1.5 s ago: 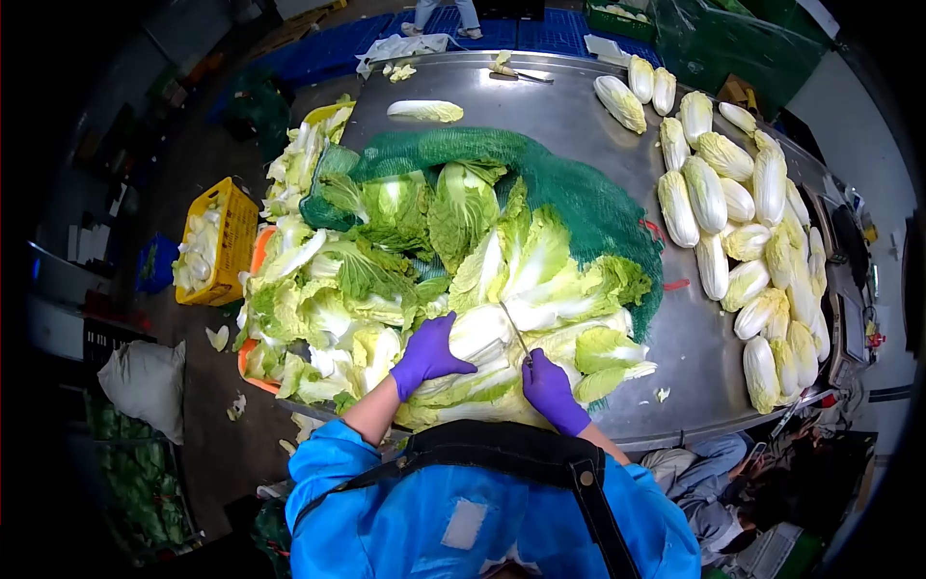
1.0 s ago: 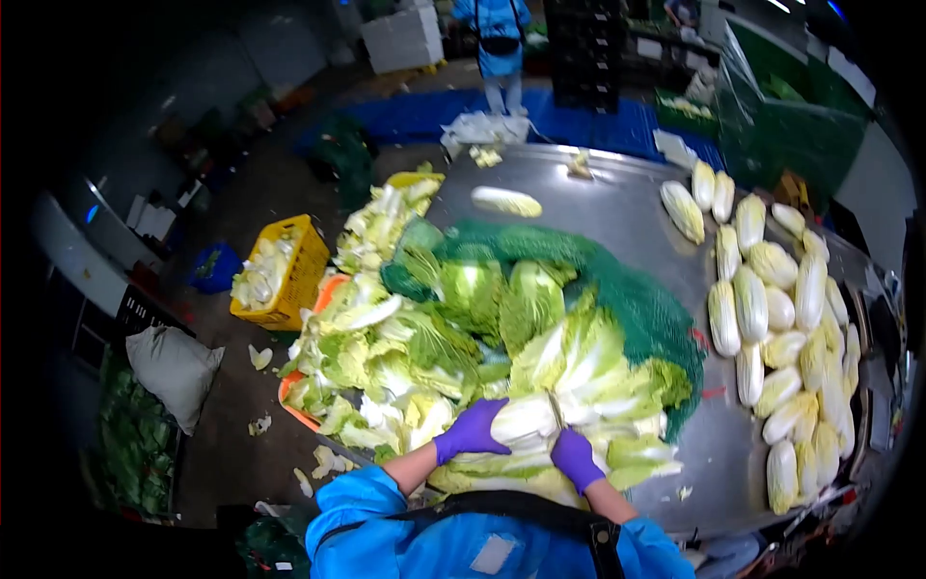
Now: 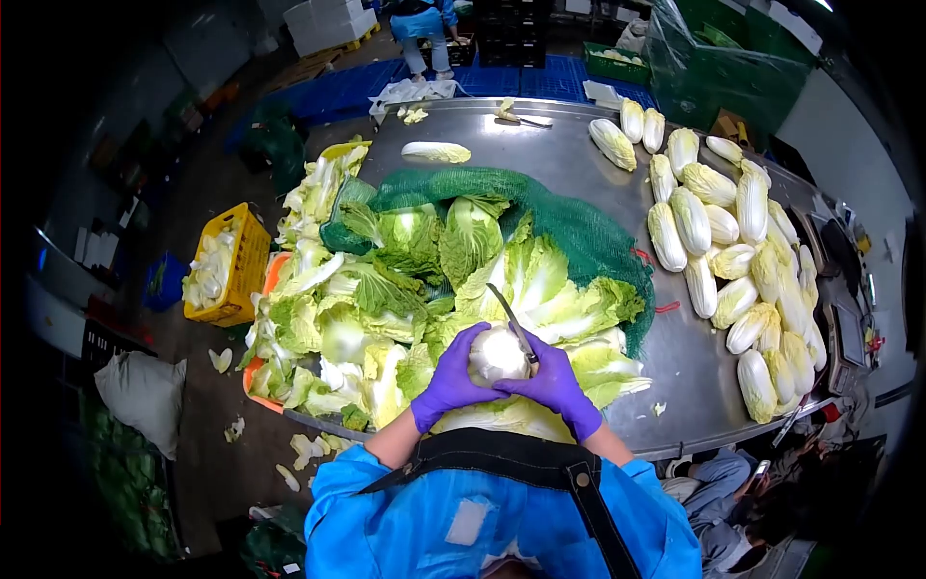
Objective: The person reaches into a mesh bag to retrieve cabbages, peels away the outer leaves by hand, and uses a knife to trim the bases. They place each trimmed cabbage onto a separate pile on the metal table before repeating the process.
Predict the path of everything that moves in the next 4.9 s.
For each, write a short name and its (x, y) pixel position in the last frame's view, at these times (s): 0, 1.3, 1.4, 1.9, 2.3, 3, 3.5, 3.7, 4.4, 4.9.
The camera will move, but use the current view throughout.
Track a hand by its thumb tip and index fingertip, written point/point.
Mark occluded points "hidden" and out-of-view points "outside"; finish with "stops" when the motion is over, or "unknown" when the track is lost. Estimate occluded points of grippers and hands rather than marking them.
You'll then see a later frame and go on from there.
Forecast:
napa cabbage: (498, 358) (464, 348) (485, 354) (432, 335) (498, 362) (495, 367) (477, 366) (476, 365) (490, 358) (483, 362)
curved trimming knife: (514, 323) (527, 316) (501, 324) (621, 323) (512, 325) (500, 347) (556, 321) (544, 326) (522, 347) (552, 359)
left hand: (506, 393)/(485, 325) (474, 381)/(444, 316) (490, 385)/(464, 322) (395, 332)/(397, 302) (503, 394)/(490, 328) (504, 398)/(496, 336) (469, 388)/(464, 327) (468, 380)/(461, 325) (503, 389)/(478, 328) (485, 393)/(467, 318)
right hand: (498, 387)/(517, 324) (509, 378)/(523, 322) (492, 384)/(508, 323) (593, 334)/(604, 310) (508, 383)/(514, 326) (516, 377)/(511, 334) (555, 353)/(544, 334) (532, 367)/(541, 327) (522, 366)/(520, 330) (532, 386)/(549, 323)

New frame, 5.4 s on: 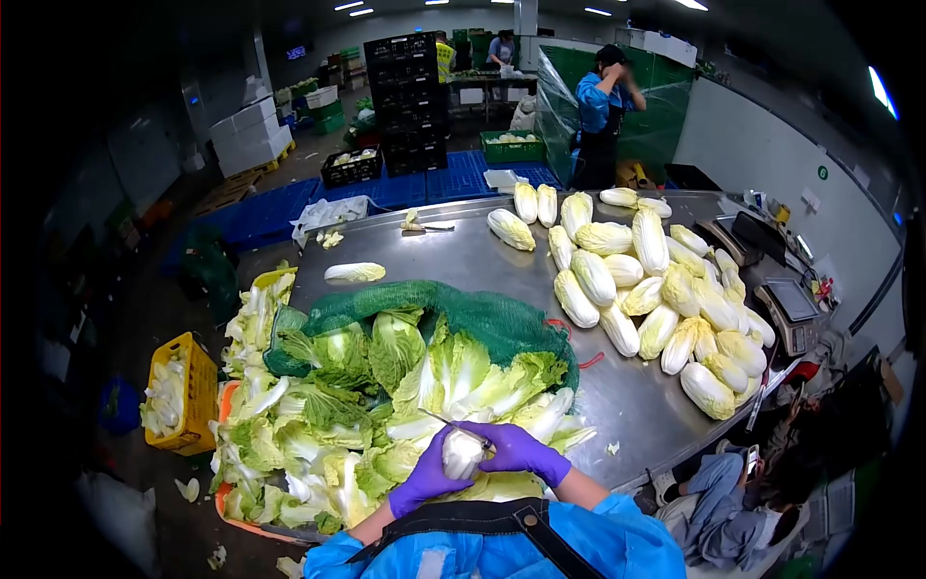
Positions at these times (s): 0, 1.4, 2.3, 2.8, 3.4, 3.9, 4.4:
napa cabbage: (462, 453) (453, 452) (450, 454) (447, 440) (445, 445) (450, 441) (451, 439)
left hand: (474, 482)/(456, 427) (467, 481)/(453, 426) (464, 481)/(455, 429) (469, 456)/(438, 418) (457, 460)/(439, 418) unknown
right hand: (475, 467)/(458, 423) (472, 458)/(452, 420) (472, 452)/(445, 422) (463, 444)/(448, 408) (462, 437)/(444, 413) stops

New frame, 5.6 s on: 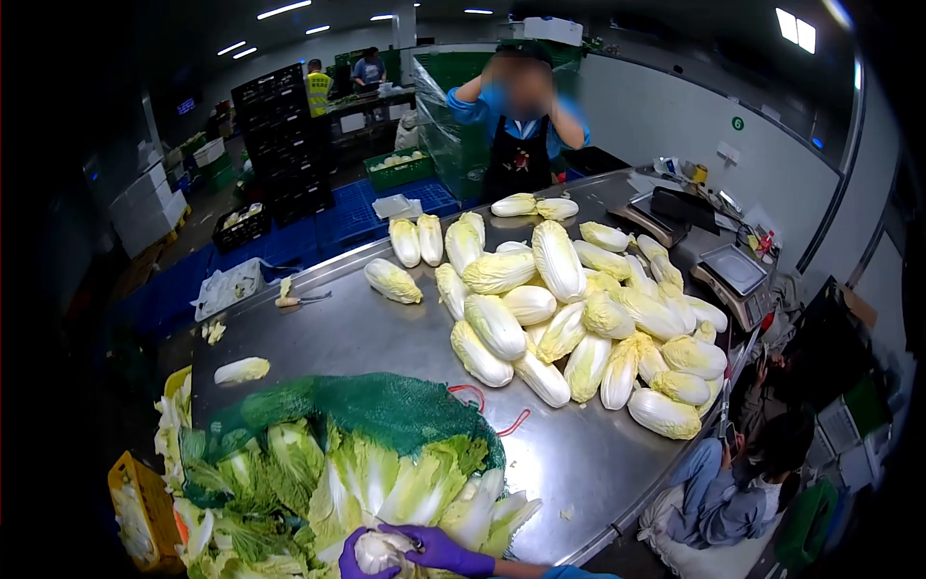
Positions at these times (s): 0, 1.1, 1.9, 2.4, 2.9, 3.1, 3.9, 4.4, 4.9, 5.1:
napa cabbage: (382, 553) hidden (408, 535) (408, 525) (407, 525) (408, 526) (409, 527) (407, 527) (406, 533) (408, 544)
curved trimming knife: (405, 538) (428, 495) (433, 518) (435, 511) (436, 513) (438, 513) (441, 514) (434, 509) (429, 513) (428, 523)
right hand: (401, 553)/(386, 526) (428, 526)/(422, 504) (410, 545)/(405, 525) (421, 534)/(420, 515) (422, 537)/(424, 518) (423, 536)/(419, 516) (423, 540)/(421, 522) (420, 536)/(416, 514) (418, 537)/(415, 514) (420, 549)/(418, 522)

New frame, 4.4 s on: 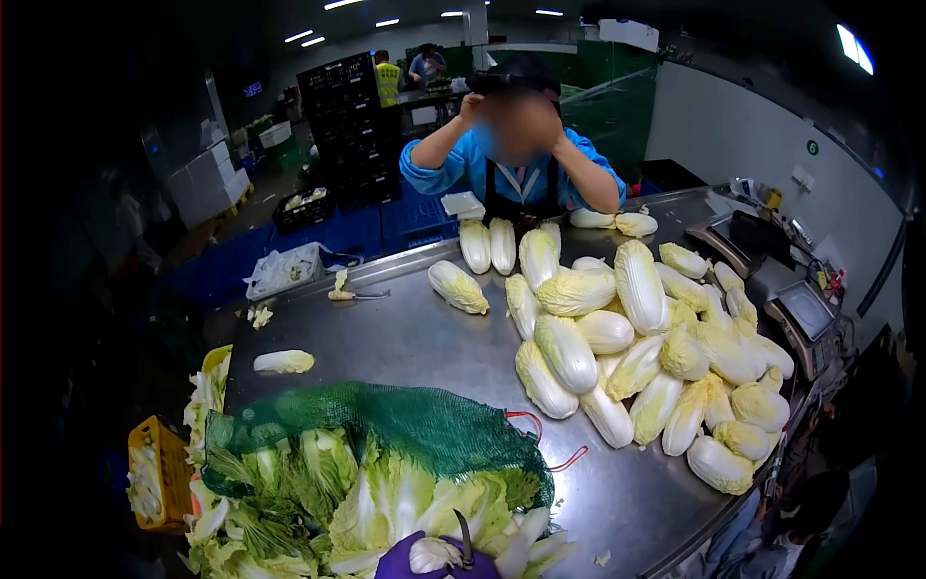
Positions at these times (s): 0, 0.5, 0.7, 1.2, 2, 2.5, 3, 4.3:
napa cabbage: (434, 556) (431, 562) (431, 574) outside outside outside outside outside
curved trimming knife: (466, 540) (460, 545) (457, 555) (444, 571) outside (523, 517) outside outside
left hand: (445, 570)/(418, 535) (444, 578)/(414, 542) outside/(414, 556) outside/(396, 577) outside (234, 576)/(249, 548) outside outside
right hand: (445, 565)/(446, 542) (443, 567)/(445, 543) (442, 578)/(447, 552) outside/(432, 569) outside (487, 539)/(514, 504) outside outside

